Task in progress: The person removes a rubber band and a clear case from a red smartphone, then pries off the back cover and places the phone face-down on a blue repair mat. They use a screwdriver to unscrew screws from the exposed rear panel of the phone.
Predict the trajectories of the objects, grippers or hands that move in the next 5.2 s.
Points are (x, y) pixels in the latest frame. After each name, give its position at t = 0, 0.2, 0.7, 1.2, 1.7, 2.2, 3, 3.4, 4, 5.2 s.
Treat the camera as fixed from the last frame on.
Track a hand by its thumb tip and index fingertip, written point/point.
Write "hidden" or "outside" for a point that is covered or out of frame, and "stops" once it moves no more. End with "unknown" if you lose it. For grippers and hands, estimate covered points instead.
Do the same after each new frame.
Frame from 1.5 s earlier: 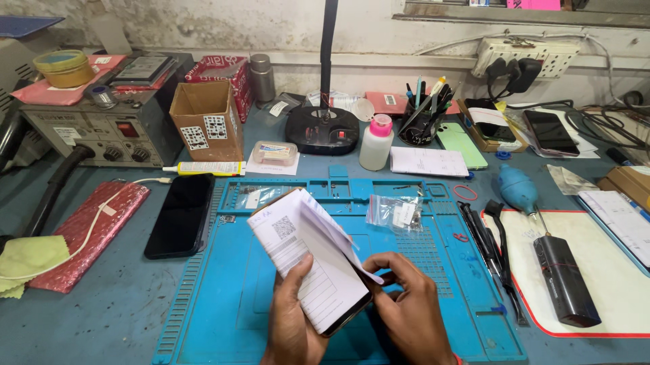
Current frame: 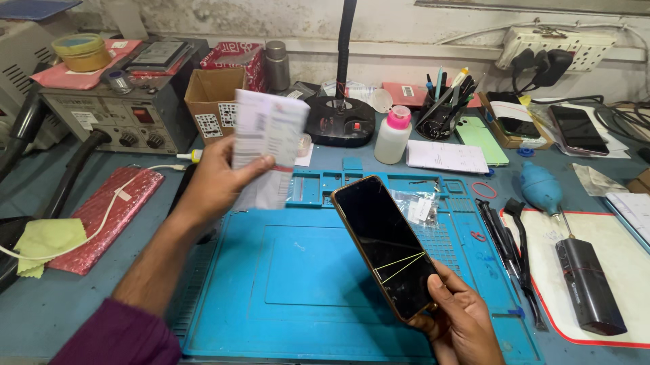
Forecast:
folded white paper slip: (266, 149) (287, 154) (267, 185) stops
red smartphone: (385, 248) (375, 255) (358, 270) (333, 262) (328, 272) (336, 262) (341, 278) (333, 270) (356, 267) (365, 256)
yellowed clear phone case: (378, 252) (368, 259) (354, 273) (329, 264) (325, 272) (345, 255) (352, 268) (336, 268) (347, 268) (339, 238)
yellow rubber band: (401, 266) (392, 271) (376, 285) (338, 281) (326, 294) (351, 290) (345, 298) (343, 291) (362, 295) (374, 288)
left hand: (271, 162)/(275, 149) (262, 168)/(276, 151) (263, 197)/(277, 145) (310, 226)/(364, 234) (296, 244)/(334, 228) (333, 251)/(309, 223) (317, 247)/(323, 231) (305, 244)/(320, 231) (302, 241)/(374, 231) (367, 256)/(337, 192)
right hand: (434, 280)/(419, 259) (426, 281)/(412, 261) (418, 283)/(406, 268) (332, 338)/(342, 292) (320, 338)/(333, 294) (381, 309)/(380, 289) (388, 311)/(371, 301) (390, 310)/(382, 284) (382, 310)/(388, 310) (347, 332)/(372, 255)

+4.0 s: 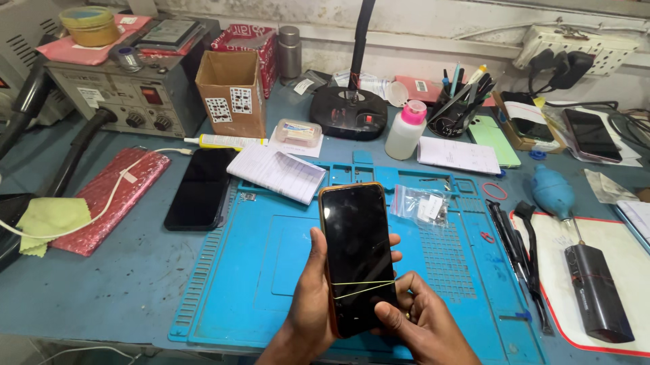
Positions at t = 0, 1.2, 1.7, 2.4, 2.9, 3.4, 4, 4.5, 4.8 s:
red smartphone: (359, 259) (369, 248) (400, 246) (398, 243) (363, 244) (351, 256) (362, 261) (358, 260) (356, 264)
yellowed clear phone case: (352, 259) (347, 228) (313, 233) (110, 183) stops
yellow rubber band: (364, 287) (376, 280) (408, 278) (405, 274) (373, 268) (350, 274) (363, 283) (361, 282) (361, 288)
left hand: (307, 230)/(379, 224) (373, 248)/(344, 182) (308, 226)/(311, 196) (97, 163)/(69, 122) (339, 233)/(369, 224) (319, 237)/(365, 234) (354, 249)/(362, 218) (356, 251)/(353, 220) (357, 255)/(352, 221)
right hand: (382, 302)/(388, 302) (347, 323)/(374, 248) (402, 305)/(393, 248) (407, 295)/(384, 243) (358, 296)/(385, 235) (372, 286)/(374, 256) (368, 293)/(377, 283) (369, 293)/(371, 275) (369, 307)/(367, 285)

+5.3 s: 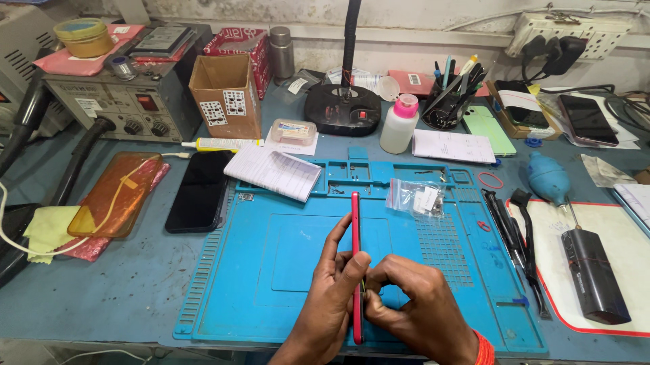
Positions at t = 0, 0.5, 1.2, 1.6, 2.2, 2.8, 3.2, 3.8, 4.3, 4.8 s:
red smartphone: (356, 264) (350, 263) (357, 266) (349, 265) (347, 263) (363, 249) (356, 253) (359, 257) (356, 256) (346, 252)
yellow rubber band: (363, 287) (356, 286) (363, 290) (353, 287) (353, 293) (368, 270) (358, 274) (358, 282) (357, 283) (351, 286)
red phone back cover: hidden hidden hidden hidden hidden (363, 249) (356, 253) (361, 257) (357, 256) (349, 252)
left hand: (363, 255)/(349, 218) (346, 252)/(345, 220) (364, 258)/(347, 221) (340, 253)/(341, 225) (339, 248)/(342, 222) (334, 245)/(351, 223) (324, 243)/(373, 239) (341, 254)/(377, 247) (334, 254)/(374, 253) (329, 249)/(341, 222)
right hand: (366, 296)/(375, 288) (366, 304)/(365, 282) (372, 300)/(374, 288) (360, 341)/(362, 300) (353, 347)/(365, 326) (391, 313)/(397, 254) (385, 291)/(383, 263) (369, 293)/(379, 280) (375, 301)/(381, 292) (350, 353)/(361, 323)

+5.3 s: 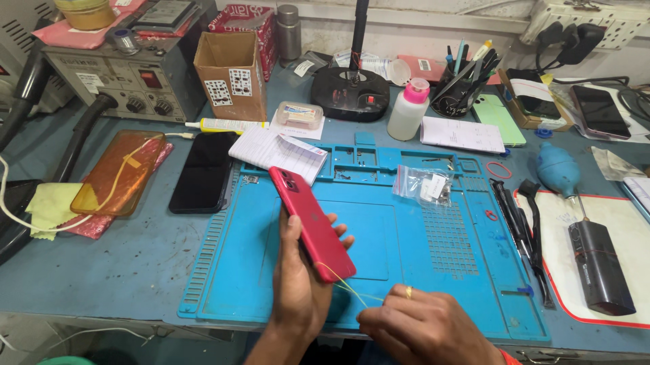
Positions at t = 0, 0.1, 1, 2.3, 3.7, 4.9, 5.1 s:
red smartphone: (312, 224) (303, 221) (349, 234) (358, 219) (362, 212) (349, 217) (347, 218)
yellow rubber band: (347, 287) hidden hidden outside stops
red phone back cover: (313, 224) (304, 221) (349, 234) (358, 219) (362, 212) (349, 217) (347, 218)
left hand: (285, 217)/(306, 198) (279, 218)/(299, 194) (322, 219)/(361, 213) (329, 203)/(369, 198) (338, 196)/(358, 178) (319, 202)/(347, 184) (318, 208)/(345, 186)
right hand: (369, 329)/(368, 318) (382, 324)/(374, 311) outside (540, 200)/(558, 175) (381, 214)/(384, 177) (367, 221)/(368, 189) (363, 224)/(366, 191)

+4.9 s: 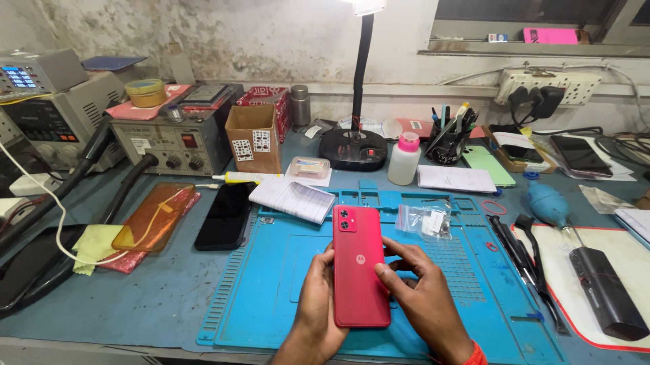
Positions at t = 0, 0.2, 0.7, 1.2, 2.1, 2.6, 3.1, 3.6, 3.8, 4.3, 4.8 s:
red smartphone: (361, 266) (358, 267) (361, 265) (363, 265) (360, 269) (358, 272) (359, 275) (357, 273) (354, 274) (357, 278) (360, 276)
red phone back cover: (361, 266) (358, 267) (362, 265) (366, 265) (367, 267) (365, 270) (367, 272) (368, 271) stops
left hand: (332, 251)/(357, 235) (331, 257)/(356, 236) (341, 260)/(352, 232) (352, 262)/(351, 232) (357, 266)/(349, 234) (358, 274)/(341, 237) (361, 278)/(345, 236) (358, 278)/(345, 238) (353, 278)/(344, 239) (354, 277)/(344, 238) (358, 275)/(352, 238)
right hand: (377, 269)/(377, 239) (374, 272)/(375, 241) (371, 284)/(372, 246) (379, 334)/(367, 261) (393, 338)/(367, 271) (397, 342)/(366, 276) (371, 315)/(367, 256) (374, 314)/(371, 258) (372, 314)/(370, 259) (368, 324)/(372, 254) (365, 321)/(372, 253)

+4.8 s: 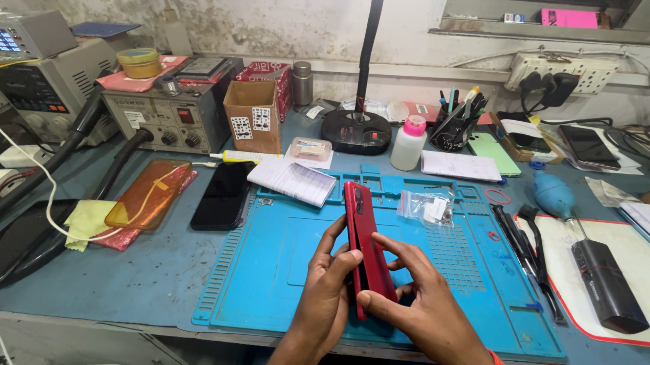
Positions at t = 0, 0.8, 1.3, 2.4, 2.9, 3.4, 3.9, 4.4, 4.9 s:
red smartphone: (357, 253) (367, 247) (370, 248) (373, 252) (370, 253) (367, 257) (366, 257) (366, 258) (362, 250)
red phone back cover: (371, 249) (378, 247) (380, 248) (386, 252) (388, 254) stops
left hand: (355, 253)/(351, 216) (370, 255)/(368, 219) (370, 257)/(368, 223) (375, 263)/(373, 225) (370, 263)/(375, 224) (367, 266)/(375, 230) (365, 263)/(376, 230) (364, 262)/(376, 230) (361, 257)/(367, 222)
right hand: (361, 297)/(371, 232) (360, 293)/(383, 226) (362, 297)/(382, 229) (357, 302)/(393, 228) (383, 274)/(404, 227) (417, 231)/(411, 227) (423, 227)/(412, 233) (426, 227)/(411, 233) (423, 229)/(416, 237)

